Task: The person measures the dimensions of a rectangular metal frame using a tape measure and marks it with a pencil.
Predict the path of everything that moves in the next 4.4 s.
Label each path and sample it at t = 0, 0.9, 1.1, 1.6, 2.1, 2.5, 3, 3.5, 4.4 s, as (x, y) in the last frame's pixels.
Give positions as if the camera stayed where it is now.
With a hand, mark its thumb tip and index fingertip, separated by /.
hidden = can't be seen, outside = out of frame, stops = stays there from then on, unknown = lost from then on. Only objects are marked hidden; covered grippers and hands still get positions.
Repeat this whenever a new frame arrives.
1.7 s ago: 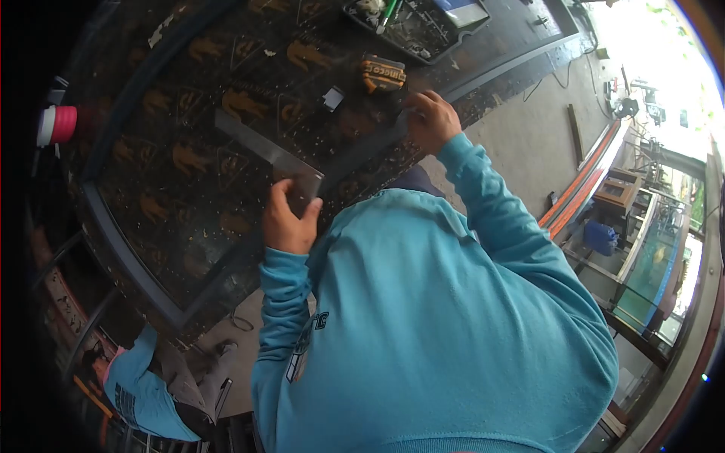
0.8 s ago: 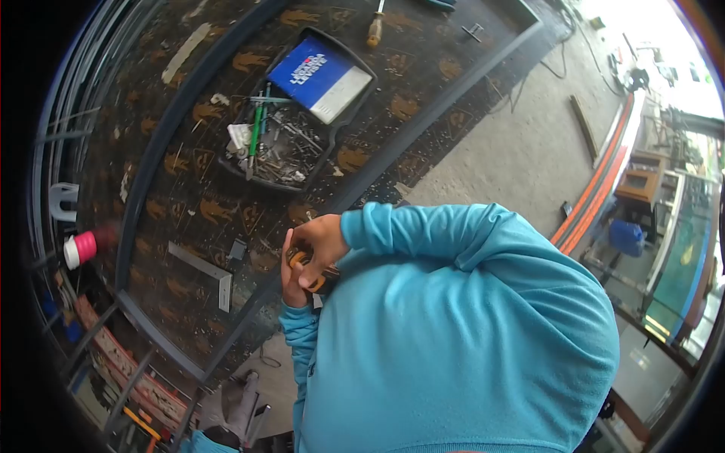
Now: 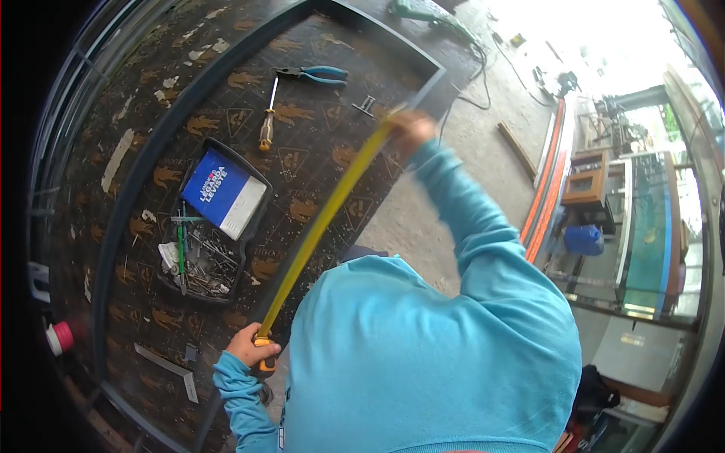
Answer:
orange and black tape measure: (264, 354) (278, 362) (269, 362) (282, 326) (293, 326) (294, 327) stops
short yellow pencil: hidden hidden hidden hidden hidden hidden hidden (349, 157) (328, 199)
left hand: (277, 346)/(265, 333) (263, 328)/(261, 349) (257, 318)/(250, 343) (273, 280)/(265, 309) (277, 285)/(269, 309) stops
right hand: (386, 131)/(382, 128) (359, 142)/(363, 150) (366, 139)/(376, 143) (390, 112)/(396, 116) (384, 116)/(391, 121) (384, 115)/(390, 120) (415, 104)/(401, 111) (332, 168)/(335, 164) (320, 210)/(323, 203)

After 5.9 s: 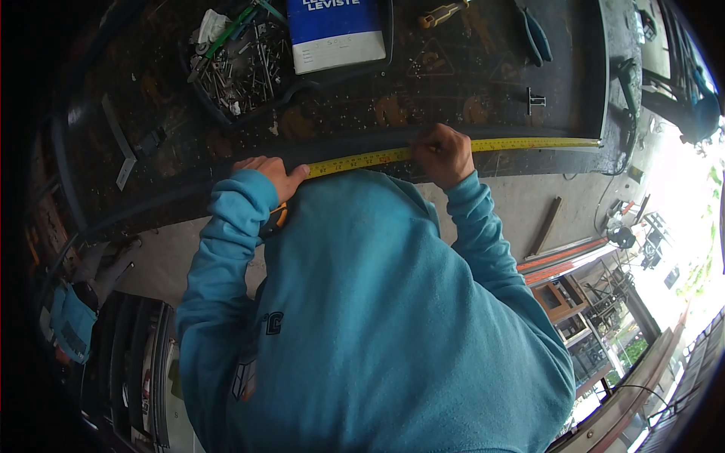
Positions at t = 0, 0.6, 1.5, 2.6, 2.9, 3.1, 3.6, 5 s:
steel try square: (121, 138) (121, 138) (121, 138) (113, 145) (112, 148) (152, 121) (378, 123) (392, 114)
orange and black tape measure: (275, 219) (259, 215) (243, 165) (188, 141) stops
short yellow pencil: (433, 147) hidden hidden hidden hidden hidden hidden (422, 161)
left hand: (305, 168)/(274, 180) (305, 174)/(267, 194) (249, 176)/(238, 111) (130, 180)/(119, 162) (123, 174)/(115, 160) (166, 182)/(151, 158) (364, 188)/(379, 162) (376, 178)/(405, 155)
right hand: (415, 148)/(426, 146) (508, 142)/(515, 144) (471, 160)/(478, 156) (218, 181)/(223, 155) (252, 195)/(265, 172) (259, 199)/(271, 182) (387, 176)/(383, 165) (419, 171)/(424, 166)

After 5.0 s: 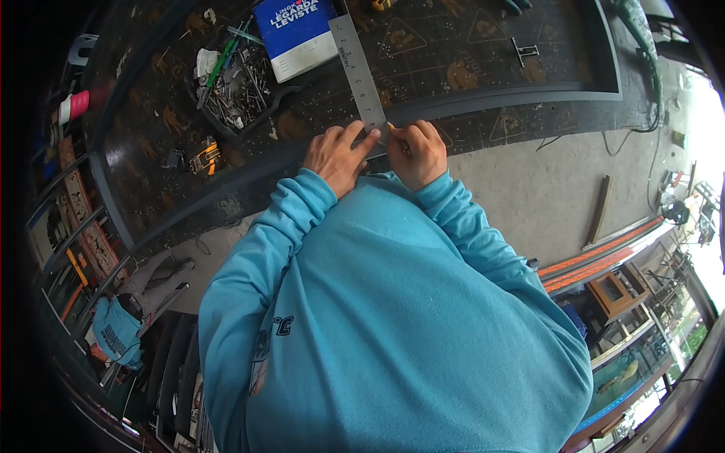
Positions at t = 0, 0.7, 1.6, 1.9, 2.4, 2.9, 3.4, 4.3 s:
steel try square: (366, 96) (385, 78) (404, 58) stops
short yellow pencil: (395, 133) (458, 130) hidden hidden hidden (470, 135) (468, 118) hidden
small dark aluminum profile offcut: (173, 160) (173, 160) (173, 162) (171, 150) (338, 116) (368, 106) stops
left hand: (360, 161)/(380, 131) (358, 142)/(365, 113) (179, 169)/(163, 157) (171, 151)/(163, 151) (338, 117)/(319, 115) (371, 115)/(367, 93) (367, 114)/(367, 98) (363, 104)/(366, 97)
right hand: (395, 143)/(398, 137) (458, 138)/(455, 131) (386, 150)/(387, 133) (301, 177)/(307, 162) (368, 152)/(373, 138) (451, 124)/(456, 112) (447, 104)/(449, 93) (446, 93)/(435, 92)

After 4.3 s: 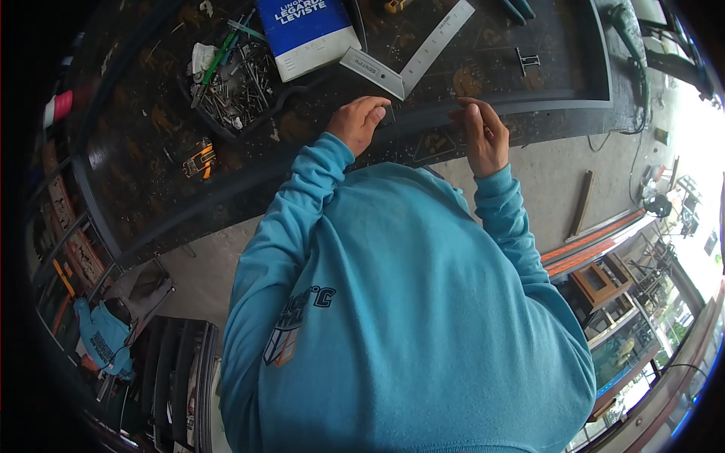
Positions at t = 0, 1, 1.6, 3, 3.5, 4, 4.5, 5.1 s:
steel try square: (421, 65) (421, 65) (421, 65) (422, 62) (362, 77) (361, 106) stops
short yellow pencil: hidden hidden (404, 132) hidden hidden hidden (417, 146) (396, 142)
small dark aluminum profile offcut: (385, 114) (385, 119) (381, 121) (393, 102) stops
left hand: (384, 108)/(385, 101) (383, 141)/(389, 103) (383, 142)/(388, 104) (363, 82)/(381, 72) (348, 157)/(351, 124) (355, 174)/(363, 144) (354, 168)/(375, 142) (352, 166)/(374, 141)
right hand: (473, 106)/(458, 102) (436, 118)/(432, 105) (394, 138)/(400, 133) (421, 76)/(419, 86) (437, 158)/(428, 152) (390, 153)/(388, 150) (415, 150)/(414, 147) (396, 152)/(399, 147)

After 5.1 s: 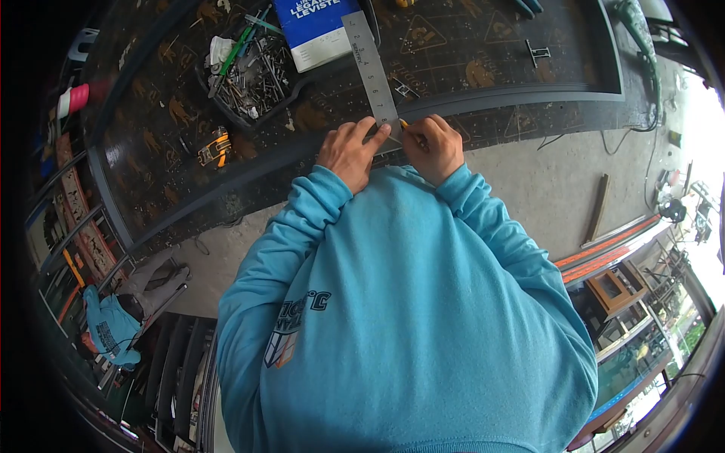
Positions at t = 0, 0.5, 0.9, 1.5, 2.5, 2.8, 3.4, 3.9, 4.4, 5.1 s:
steel try square: (377, 93) (378, 100) (379, 46) (397, 71) stops
orange and black tape measure: (213, 148) (213, 148) (213, 148) (220, 140) (370, 143) (407, 132) (367, 124) (365, 124) (415, 111) (486, 109)
short yellow pencil: (409, 129) (441, 146) (470, 62) (526, 44) stops
left hand: (365, 154)/(387, 128) (364, 159)/(370, 129) (345, 103)/(353, 83) (231, 154)/(214, 123) (182, 198)/(175, 194) (212, 191)/(195, 179) (241, 177)/(235, 169) (243, 178)/(238, 169) (246, 176)/(238, 170) (255, 168)/(242, 166)
right hand: (409, 138)/(412, 132) (441, 153)/(441, 147) (452, 74)/(461, 60) (408, 135)/(408, 117) (383, 156)/(360, 122) (409, 146)/(401, 119) (372, 135)/(367, 112) (373, 137)/(364, 113) (421, 127)/(405, 104) (474, 119)/(461, 99)

